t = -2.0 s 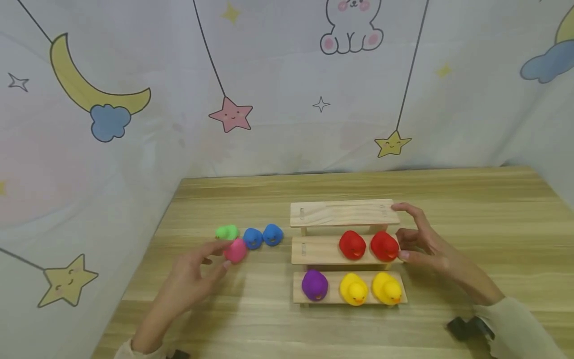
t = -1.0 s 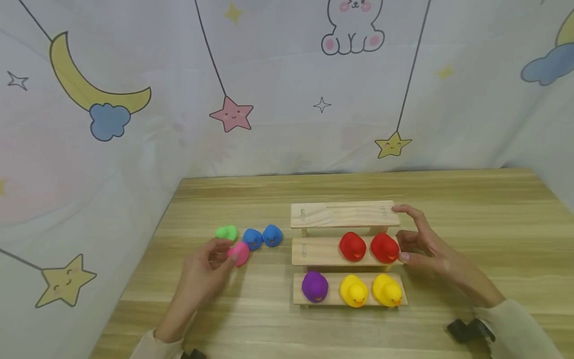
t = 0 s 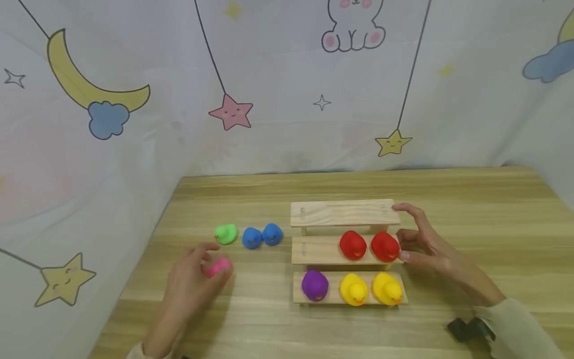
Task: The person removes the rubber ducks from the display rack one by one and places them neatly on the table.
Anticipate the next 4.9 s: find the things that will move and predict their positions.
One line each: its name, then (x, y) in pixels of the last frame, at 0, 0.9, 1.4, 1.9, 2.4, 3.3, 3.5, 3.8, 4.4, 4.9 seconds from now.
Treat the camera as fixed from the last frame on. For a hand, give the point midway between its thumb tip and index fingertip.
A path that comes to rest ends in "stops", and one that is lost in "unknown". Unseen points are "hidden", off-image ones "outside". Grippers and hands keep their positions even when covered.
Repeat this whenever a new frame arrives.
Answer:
red rubber duck: (353, 245) (353, 245) (353, 245) (353, 245) (353, 245) (353, 245) (347, 244) (327, 237) (278, 232) (253, 242)
left hand: (220, 256) (224, 245) (275, 231) (326, 239) (353, 237) (356, 241) (350, 240) (329, 236) (280, 232) (254, 240)

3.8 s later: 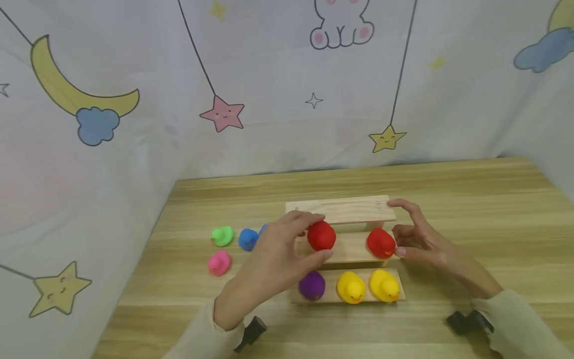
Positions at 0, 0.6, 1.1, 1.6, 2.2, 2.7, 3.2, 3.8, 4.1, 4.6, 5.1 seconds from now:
red rubber duck: (321, 236) (272, 233) (248, 244) (241, 253) (248, 263) (250, 264) (248, 262) stops
left hand: (323, 235) (274, 233) (248, 242) (242, 250) (248, 259) (248, 261) (246, 259) (302, 269) (318, 272) (354, 255) (373, 245)

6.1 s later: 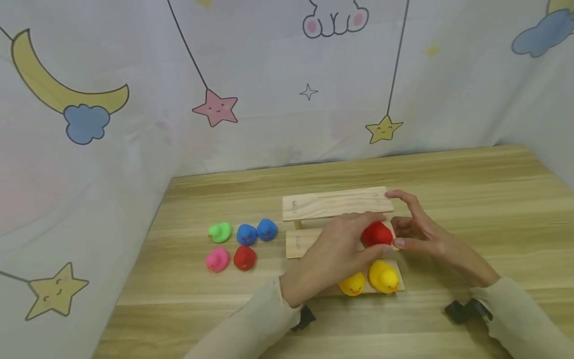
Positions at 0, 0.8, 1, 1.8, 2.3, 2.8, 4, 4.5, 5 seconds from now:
red rubber duck: (378, 234) (314, 232) (297, 230) (260, 247) (266, 256) stops
left hand: (380, 232) (315, 234) (298, 233) (261, 249) (266, 257) (266, 255) (291, 271) (304, 277) (311, 276)

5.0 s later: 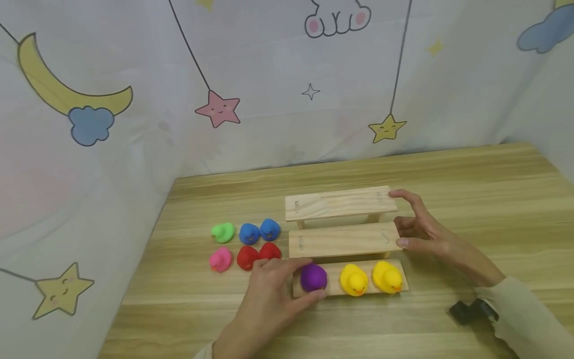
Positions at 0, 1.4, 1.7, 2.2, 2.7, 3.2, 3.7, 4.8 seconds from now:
purple rubber duck: (314, 278) (254, 268) (230, 268) (211, 274) (212, 291) stops
left hand: (314, 276) (254, 267) (231, 265) (213, 272) (215, 287) (214, 284) (214, 283) (305, 294)

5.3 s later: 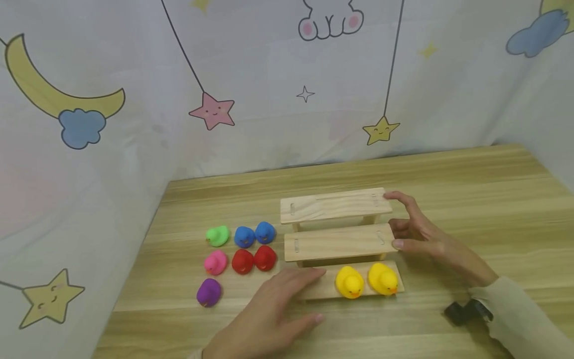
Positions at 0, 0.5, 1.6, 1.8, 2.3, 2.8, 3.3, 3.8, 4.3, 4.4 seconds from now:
yellow rubber duck: (350, 282) (350, 282) (350, 283) (348, 286) (324, 286) (292, 284) (268, 283) (247, 286) (238, 288) (238, 288)
left hand: (320, 290) (331, 283) (351, 279) (349, 282) (324, 285) (292, 279) (267, 279) (247, 284) (238, 285) (238, 286)

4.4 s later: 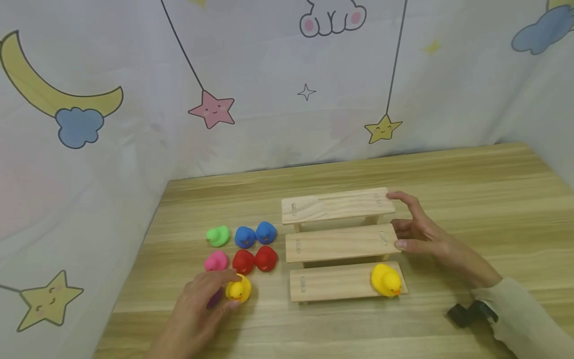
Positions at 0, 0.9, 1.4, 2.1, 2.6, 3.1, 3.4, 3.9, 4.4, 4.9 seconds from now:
left hand: (238, 287) (239, 290) (239, 292) (257, 284) (312, 290) (345, 287) (356, 284) (376, 278) (392, 277) (390, 275)

